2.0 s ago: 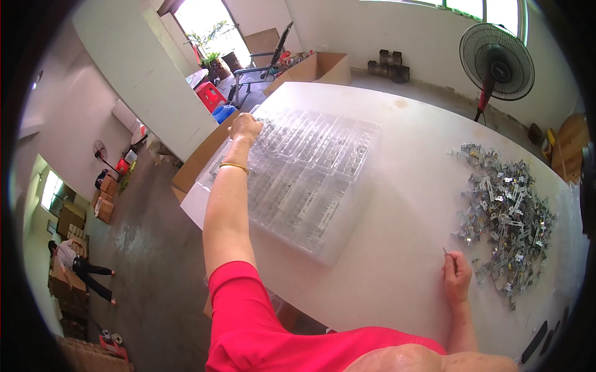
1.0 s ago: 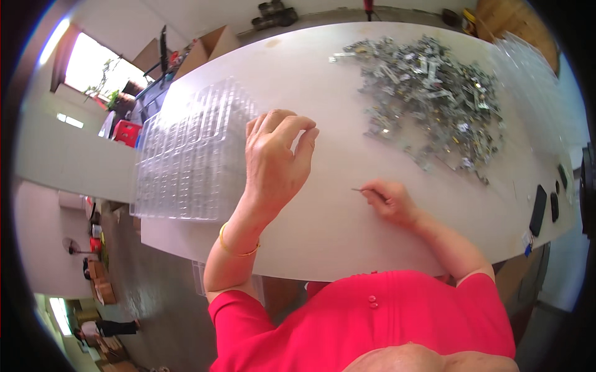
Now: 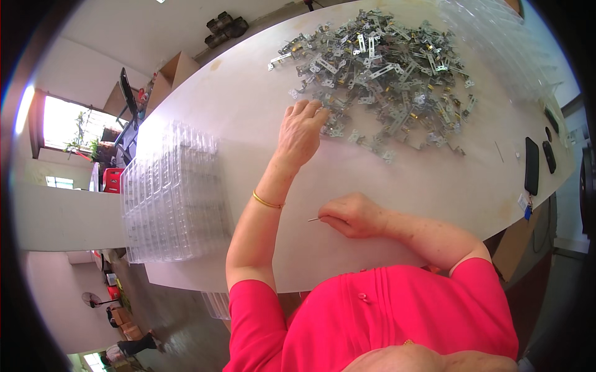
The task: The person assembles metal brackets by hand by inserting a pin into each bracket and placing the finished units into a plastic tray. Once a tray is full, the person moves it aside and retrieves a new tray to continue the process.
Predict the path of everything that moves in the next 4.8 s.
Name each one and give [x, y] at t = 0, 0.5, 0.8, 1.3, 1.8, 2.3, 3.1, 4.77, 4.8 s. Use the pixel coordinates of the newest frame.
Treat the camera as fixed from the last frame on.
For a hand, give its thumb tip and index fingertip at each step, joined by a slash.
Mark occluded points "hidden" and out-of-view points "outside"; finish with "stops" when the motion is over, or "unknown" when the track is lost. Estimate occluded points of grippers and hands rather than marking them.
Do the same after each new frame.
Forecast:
thin metal pin: [314, 219] [314, 219] [314, 219] [314, 219] [315, 217] [318, 208] [317, 139] [308, 150] [309, 150]
metal bracket with brass fittings: hidden [327, 126] [320, 132] [319, 133] [319, 134] [297, 141] [282, 156] [303, 157] [305, 157]
left hand: [315, 121]/[325, 112] [316, 131]/[322, 120] [311, 137]/[316, 127] [310, 135]/[313, 131] [314, 121]/[316, 114] [292, 144]/[297, 133] [276, 152]/[281, 146] [302, 156]/[301, 156] [303, 156]/[302, 156]
right hand: [325, 221]/[325, 217] [325, 221]/[325, 217] [327, 221]/[325, 217] [327, 221]/[326, 217] [328, 220]/[326, 216] [331, 212]/[328, 208] [321, 142]/[324, 141] [314, 154]/[314, 146] [314, 154]/[314, 147]

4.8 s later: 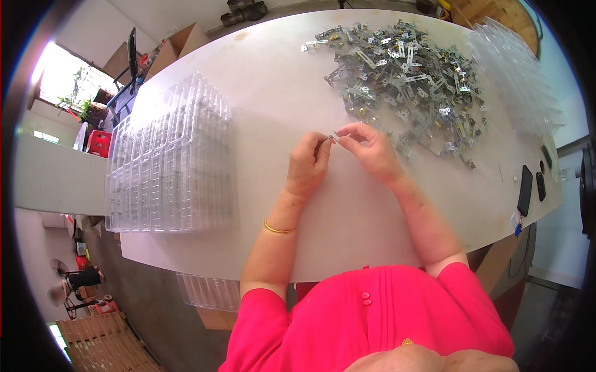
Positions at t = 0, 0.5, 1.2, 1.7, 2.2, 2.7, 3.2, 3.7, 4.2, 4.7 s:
thin metal pin: [336, 135] [356, 121] [348, 136] [349, 136] [349, 136] [361, 133] [354, 135] [349, 135] [348, 140] [358, 130]
metal bracket with brass fittings: [330, 141] [329, 141] [332, 140] [334, 149] [332, 150] [343, 146] [337, 149] [341, 143] [338, 147] [339, 152]
left hand: [328, 140]/[326, 141] [327, 139]/[330, 144] [328, 141]/[329, 144] [329, 136]/[328, 130] [378, 342]/[349, 308] outside/[366, 302] outside/[356, 283] [334, 138]/[329, 133] [333, 148]/[335, 145] [335, 152]/[339, 152]
right hand: [342, 140]/[341, 133] [360, 122]/[357, 124] [353, 140]/[352, 140] [355, 140]/[348, 142] [355, 140]/[349, 143] [366, 137]/[361, 140] [359, 139]/[353, 141] [357, 140]/[350, 140] [356, 144]/[348, 146] [364, 137]/[360, 137]

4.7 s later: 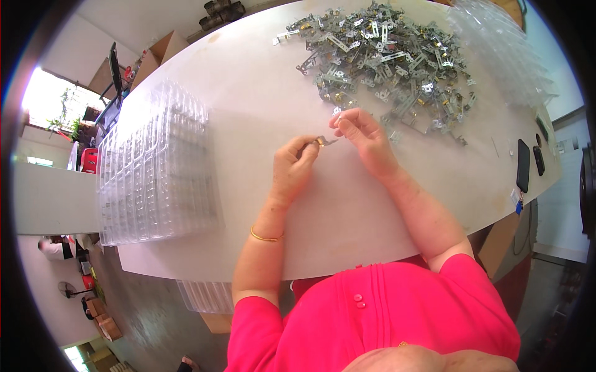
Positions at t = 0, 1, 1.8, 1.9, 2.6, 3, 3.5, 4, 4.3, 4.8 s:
thin metal pin: [334, 116] hidden [322, 132] [323, 130] [323, 129] [330, 129] [328, 129] [327, 129] [326, 128] [334, 130]
metal bracket with brass fittings: [319, 142] [314, 146] [303, 135] [307, 134] [310, 136] [321, 138] [304, 127] [308, 131] [315, 138] [333, 144]
left hand: [315, 143]/[319, 142] [296, 138]/[318, 131] [298, 135]/[308, 136] [301, 137]/[310, 139] [306, 139]/[309, 140] [318, 143]/[315, 143] [296, 131]/[307, 137] [299, 134]/[309, 140] [309, 141]/[312, 144] [321, 146]/[323, 148]
right hand: [341, 123]/[338, 124] [335, 137]/[335, 134] [328, 139]/[327, 136] [328, 138]/[329, 136] [328, 136]/[329, 134] [334, 136]/[334, 134] [336, 129]/[335, 129] [331, 135]/[331, 137] [333, 135]/[331, 136] [344, 132]/[334, 134]

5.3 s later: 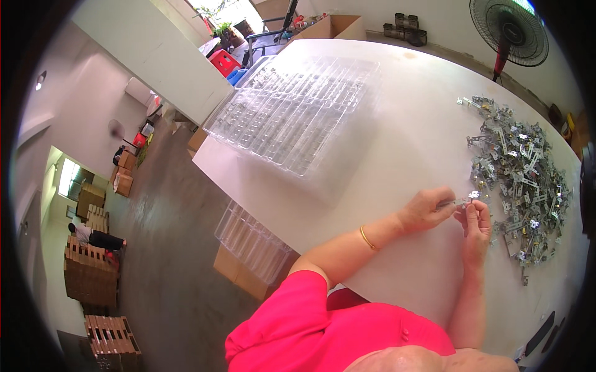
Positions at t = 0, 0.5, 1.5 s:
left hand: [451, 208]/[449, 203] [448, 218]/[458, 206] [444, 213]/[452, 190]
right hand: [472, 205]/[467, 203] [473, 202]/[470, 199] [452, 212]/[455, 211]

